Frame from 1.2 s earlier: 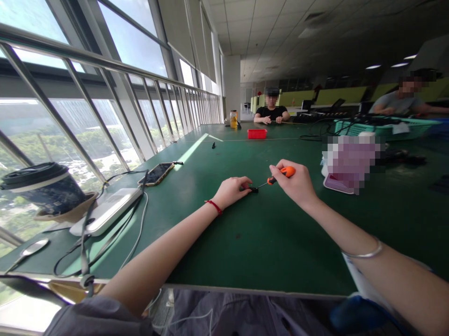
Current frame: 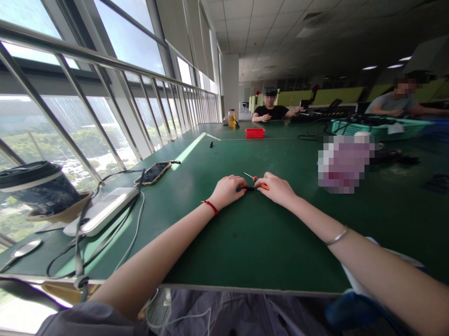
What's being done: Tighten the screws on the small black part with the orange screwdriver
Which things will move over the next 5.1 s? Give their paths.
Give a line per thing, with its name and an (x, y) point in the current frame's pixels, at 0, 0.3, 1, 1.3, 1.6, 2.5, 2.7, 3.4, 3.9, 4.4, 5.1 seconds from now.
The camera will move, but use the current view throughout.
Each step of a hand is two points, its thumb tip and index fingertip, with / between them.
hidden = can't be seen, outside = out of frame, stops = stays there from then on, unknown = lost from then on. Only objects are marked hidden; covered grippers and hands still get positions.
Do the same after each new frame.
orange screwdriver: (260, 183) (260, 182) (261, 181) (259, 183) (261, 181) (265, 181) (265, 179) (261, 180) (264, 174) (265, 174) (274, 168)
right hand: (259, 188)/(256, 188) (259, 188)/(258, 189) (260, 186)/(257, 186) (258, 187)/(258, 188) (260, 186)/(259, 188) (263, 186)/(263, 187) (262, 184)/(262, 186) (254, 186)/(251, 182) (261, 180)/(256, 175) (260, 175)/(258, 173) (269, 166)/(274, 169)

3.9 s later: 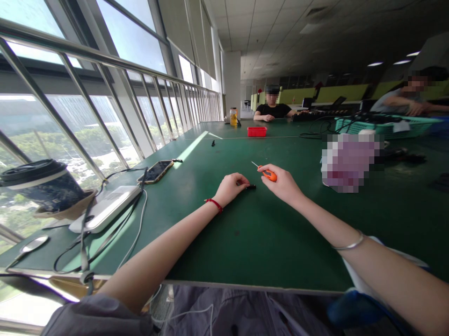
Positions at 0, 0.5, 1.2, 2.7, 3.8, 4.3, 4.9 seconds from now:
orange screwdriver: (266, 173) (267, 172) (276, 166) (276, 167) (272, 171) (271, 172) (271, 175)
right hand: (264, 178)/(258, 174) (262, 173)/(260, 172) (271, 164)/(277, 167) (270, 166)/(275, 167) (267, 169)/(272, 172) (265, 170)/(270, 173) (264, 175)/(268, 171)

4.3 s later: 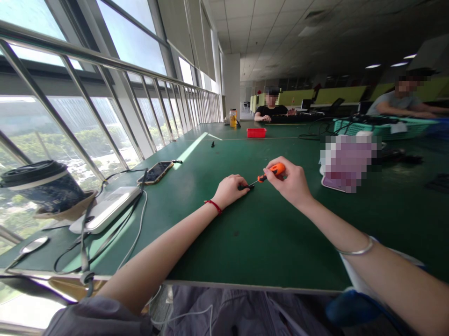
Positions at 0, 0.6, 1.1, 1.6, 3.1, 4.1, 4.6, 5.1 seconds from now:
right hand: (264, 171)/(269, 174) (263, 176)/(267, 172) (265, 175)/(267, 169) (262, 175)/(267, 163) (259, 175)/(265, 166) (258, 174)/(263, 172) stops

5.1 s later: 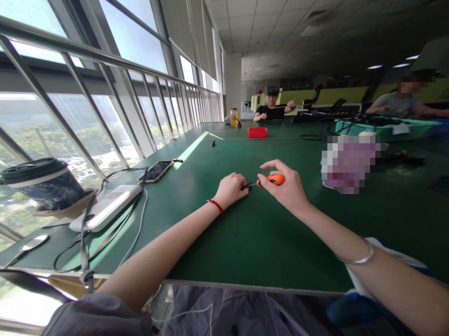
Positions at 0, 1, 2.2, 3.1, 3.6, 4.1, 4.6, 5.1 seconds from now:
left hand: (245, 190)/(244, 190) (245, 190)/(244, 190) (248, 189)/(245, 190) (248, 189)/(245, 190) (247, 188)/(248, 188) (254, 191)/(251, 189) stops
right hand: (260, 177)/(262, 171) (260, 177)/(263, 164) (258, 182)/(260, 185) (267, 174)/(270, 181) (264, 177)/(263, 176) (259, 189)/(256, 186) stops

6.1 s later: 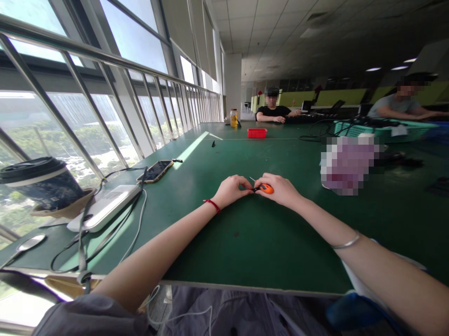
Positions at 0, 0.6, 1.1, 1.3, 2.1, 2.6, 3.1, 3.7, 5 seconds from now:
orange screwdriver: (265, 187) (264, 186) (263, 187) (263, 188) (263, 189) (263, 189) (266, 185) (280, 175) (277, 177)
right hand: (258, 191)/(256, 189) (258, 191)/(257, 188) (258, 191)/(256, 190) (257, 193)/(256, 191) (257, 193)/(255, 191) (257, 192)/(253, 191) (258, 187)/(255, 186) (271, 171)/(277, 178) (266, 172)/(272, 167)

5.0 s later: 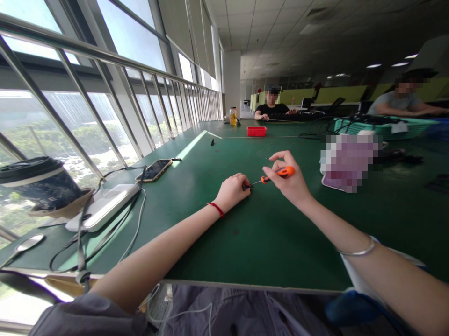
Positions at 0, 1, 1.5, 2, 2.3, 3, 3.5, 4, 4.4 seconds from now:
orange screwdriver: (276, 175) (287, 174) (265, 187) (269, 183) stops
small black part: (248, 187) (249, 186) (249, 186) (243, 183) (245, 181) (244, 184) (215, 167) (178, 174) (176, 175)
left hand: (246, 190)/(248, 189) (247, 189)/(248, 188) (249, 189)/(250, 188) (243, 185)/(243, 181) (246, 184)/(249, 181) (245, 187)/(245, 187) (215, 171)/(215, 171) (180, 175)/(177, 175) (175, 174)/(172, 174)
right hand: (265, 170)/(271, 165) (276, 164)/(272, 167) (259, 189)/(256, 186) (263, 185)/(259, 183) (263, 187)/(260, 187) (263, 183)/(262, 183) (262, 184)/(263, 185) (262, 186)/(262, 187) (262, 187)/(262, 189)

